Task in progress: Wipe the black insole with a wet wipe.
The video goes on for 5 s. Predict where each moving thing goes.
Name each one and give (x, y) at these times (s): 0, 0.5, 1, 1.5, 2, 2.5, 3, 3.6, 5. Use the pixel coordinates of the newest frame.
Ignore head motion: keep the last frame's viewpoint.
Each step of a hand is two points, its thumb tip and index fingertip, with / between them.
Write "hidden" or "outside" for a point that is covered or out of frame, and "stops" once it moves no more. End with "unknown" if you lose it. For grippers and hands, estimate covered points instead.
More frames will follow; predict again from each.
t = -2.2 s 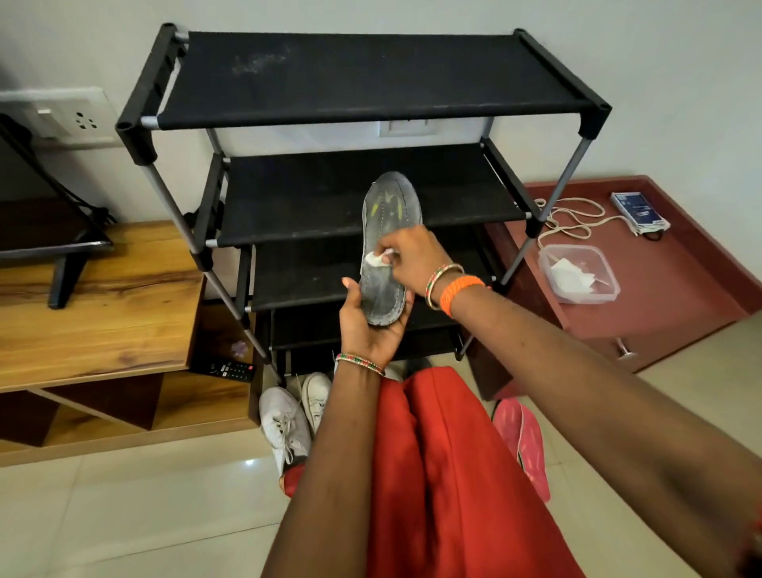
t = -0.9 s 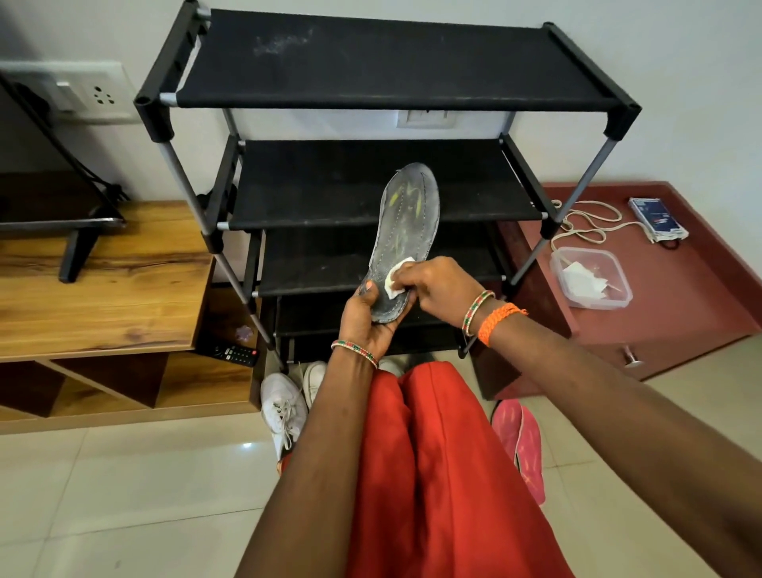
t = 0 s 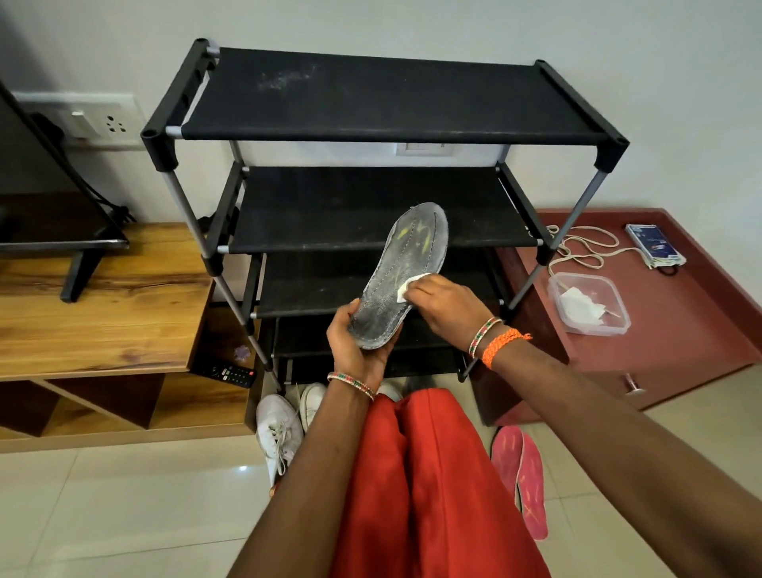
black insole: (399, 274) (369, 289) (379, 290) (389, 289) (386, 291) (391, 289) (393, 291) (425, 280) (399, 280)
white wet wipe: (410, 286) (372, 304) (403, 284) (391, 302) (410, 288) (392, 299) (412, 286) (438, 279) (373, 306)
left hand: (365, 302)/(382, 297) (342, 300)/(385, 295) (355, 299)/(395, 298) (362, 299)/(406, 304) (364, 296)/(404, 300) (364, 298)/(399, 301) (386, 295)/(411, 293) (352, 282)/(426, 296) (371, 293)/(410, 292)
right hand: (424, 313)/(407, 302) (388, 323)/(375, 312) (386, 302)/(387, 288) (396, 319)/(386, 305) (406, 312)/(400, 290) (412, 324)/(387, 297) (442, 321)/(407, 297) (476, 297)/(438, 289) (385, 310)/(375, 306)

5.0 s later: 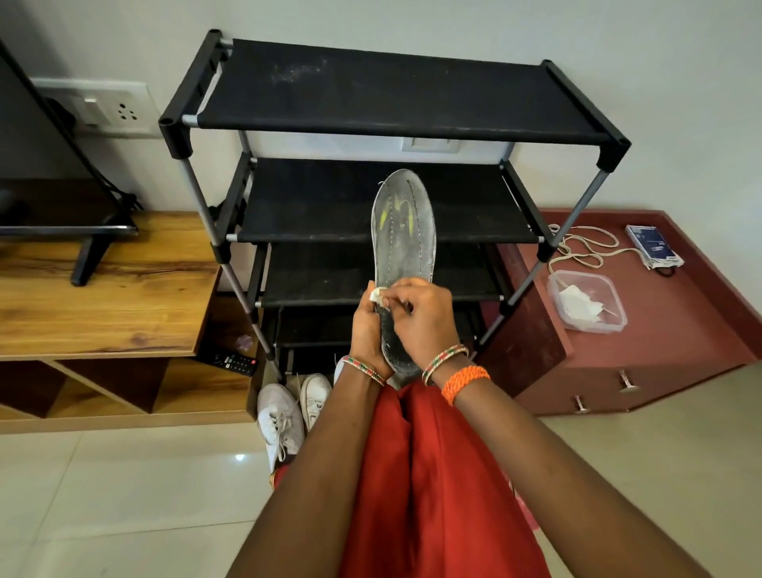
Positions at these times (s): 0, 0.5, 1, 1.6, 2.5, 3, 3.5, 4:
black insole: (404, 272) (404, 266) (403, 266) (402, 281) (393, 274) (395, 286) (395, 303) (407, 307)
white wet wipe: (379, 296) (386, 287) (388, 282) (390, 254) (378, 310) (421, 251) (391, 287) (409, 259)
left hand: (376, 283)/(415, 283) (378, 278)/(416, 279) (376, 277)/(413, 280) (380, 283)/(418, 288) (363, 280)/(412, 283) (392, 297)/(414, 284) (389, 279)/(418, 280) (383, 275)/(427, 285)
right hand: (390, 300)/(380, 296) (397, 290)/(384, 285) (400, 294)/(379, 289) (404, 262)/(391, 252) (394, 312)/(374, 302) (432, 246)/(421, 237) (405, 292)/(388, 283) (418, 270)/(410, 251)

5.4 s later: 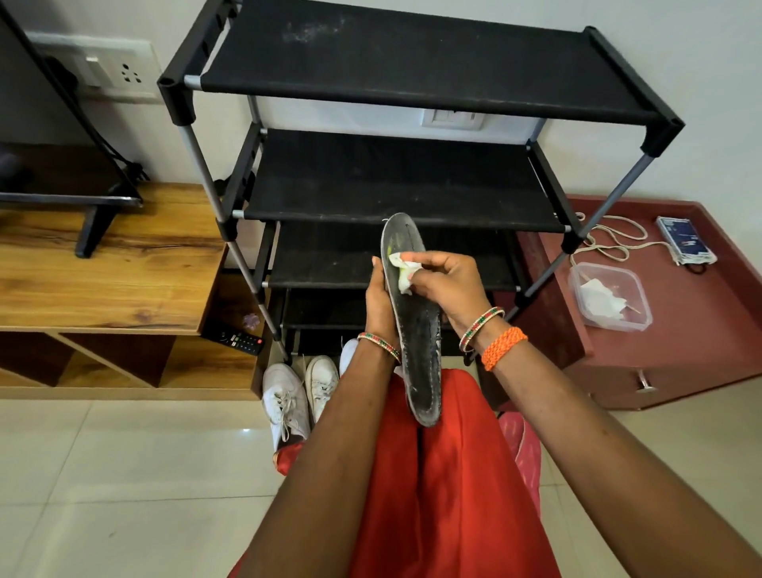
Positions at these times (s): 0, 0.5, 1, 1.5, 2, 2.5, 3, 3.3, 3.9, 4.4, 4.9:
black insole: (416, 319) (422, 338) (419, 333) (426, 337) (419, 341) (417, 349) (420, 349) (422, 345) (414, 344) (420, 343) (424, 350)
white wet wipe: (405, 271) (405, 259) (401, 253) (417, 234) (415, 239) (432, 250) (432, 259) (436, 252) (405, 276) (436, 252) (444, 260)
left hand: (378, 257)/(422, 262) (400, 272)/(432, 277) (395, 263)/(428, 258) (391, 262)/(444, 264) (389, 266)/(432, 269) (390, 264)/(441, 271) (392, 267)/(444, 275) (391, 266)/(445, 269) (382, 265)/(432, 277) (377, 273)/(408, 280) (391, 271)/(444, 279)
right hand: (407, 281)/(399, 257) (405, 262)/(399, 252) (403, 253)/(407, 252) (419, 228)/(424, 226) (417, 236)/(420, 229) (437, 252)/(438, 239) (438, 254)/(436, 249) (449, 252)/(447, 247) (410, 280)/(406, 281) (451, 258)/(439, 248) (458, 269)/(447, 258)

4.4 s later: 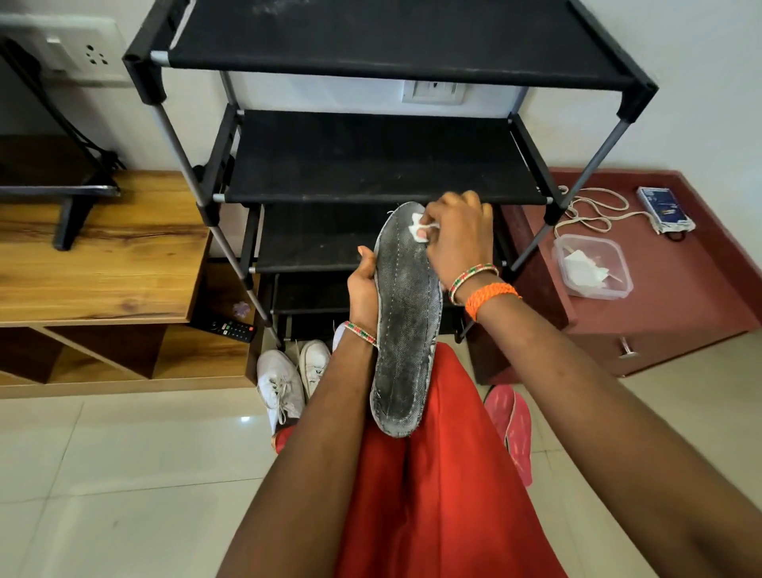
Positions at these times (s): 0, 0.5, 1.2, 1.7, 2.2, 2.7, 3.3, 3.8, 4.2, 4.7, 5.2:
black insole: (407, 317) (411, 323) (415, 327) (410, 330) (420, 323) (412, 328) (412, 323) (410, 323) (414, 323) (415, 326) (393, 307)
white wet wipe: (419, 226) (427, 234) (419, 219) (399, 241) (451, 225) (409, 236) (440, 253) (436, 252) (438, 230) (425, 277) (415, 308)
left hand: (362, 250)/(393, 255) (376, 247)/(427, 252) (384, 249)/(430, 260) (384, 250)/(429, 255) (386, 246)/(431, 252) (383, 249)/(430, 260) (380, 249)/(421, 263) (374, 247)/(411, 255) (381, 251)/(421, 262) (393, 241)/(433, 258) (355, 251)/(389, 264)
right hand: (435, 232)/(423, 222) (441, 243)/(430, 232) (428, 222)/(422, 222) (407, 247)/(405, 239) (452, 229)/(453, 221) (415, 250)/(407, 244) (449, 261)/(441, 261) (451, 258)/(441, 258) (454, 237)/(441, 231) (445, 304)/(426, 287) (440, 314)/(414, 317)

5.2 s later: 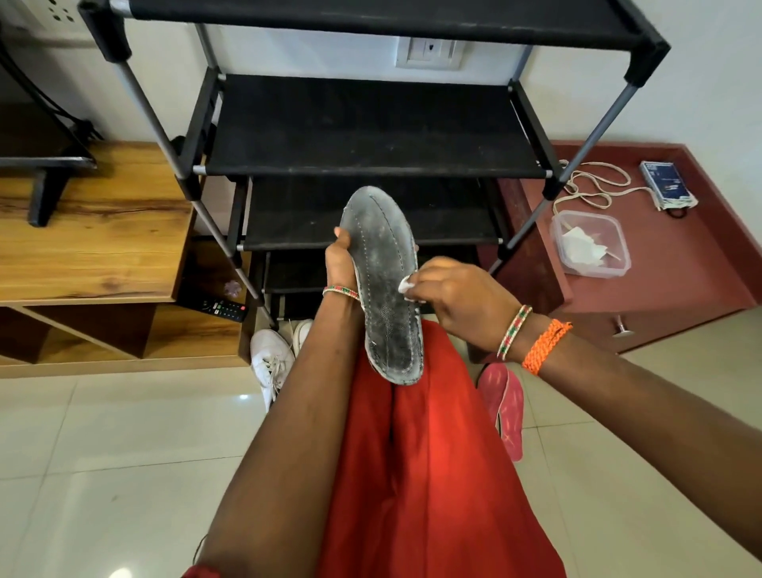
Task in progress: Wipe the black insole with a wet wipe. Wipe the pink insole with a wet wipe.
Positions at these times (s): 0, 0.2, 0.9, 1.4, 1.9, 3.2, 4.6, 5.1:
black insole: (385, 286) (386, 278) (507, 341) (452, 330) stops
white wet wipe: (406, 286) (417, 306) (525, 373) (499, 380) (480, 385) (551, 353) (451, 194) (359, 212)
pink insole: (492, 392) (492, 392) (492, 392) (492, 392) (492, 392) (522, 357) (405, 170) (372, 183)
left hand: (344, 227)/(381, 241) (337, 220)/(373, 226) (453, 337)/(461, 340) (434, 336)/(439, 332) (451, 349)/(452, 348) (499, 295)/(507, 291) (387, 210)/(384, 193) (342, 223)/(367, 205)
right hand: (432, 293)/(404, 296) (439, 300)/(408, 302) (509, 373)/(514, 379) (459, 365)/(461, 367) (479, 383)/(481, 381) (537, 340)/(538, 342) (470, 162)/(461, 181) (363, 220)/(346, 215)

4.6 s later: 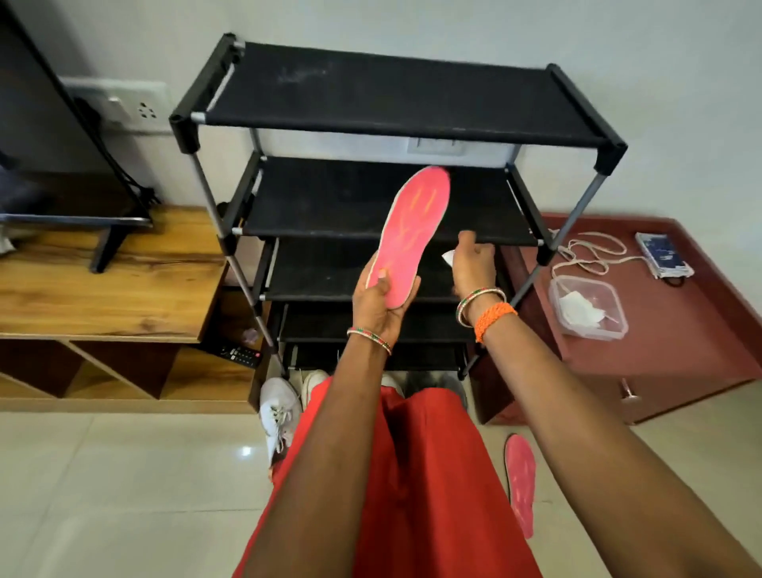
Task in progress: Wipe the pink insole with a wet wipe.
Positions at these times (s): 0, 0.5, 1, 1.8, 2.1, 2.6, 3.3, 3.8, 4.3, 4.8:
white wet wipe: (449, 256) (368, 269) (374, 265) (397, 252) (382, 281) (390, 263) (376, 303) (384, 304) (387, 286) (379, 297)
pink insole: (408, 236) (391, 249) (390, 251) (404, 250) (406, 246) (399, 247) (394, 256) (400, 252) (410, 249) (406, 249)
left hand: (391, 269)/(390, 254) (352, 278)/(374, 263) (359, 280)/(378, 263) (375, 279)/(393, 265) (371, 275)/(392, 265) (367, 261)/(385, 261) (358, 284)/(373, 268) (365, 280)/(384, 268) (377, 279)/(395, 273) (366, 281)/(395, 275)
right hand: (465, 231)/(458, 246) (371, 276)/(356, 272) (386, 266)/(378, 262) (407, 262)/(405, 260) (387, 292)/(382, 283) (394, 262)/(398, 257) (384, 299)/(376, 297) (397, 297)/(389, 295) (397, 279)/(399, 276) (388, 279)/(384, 280)

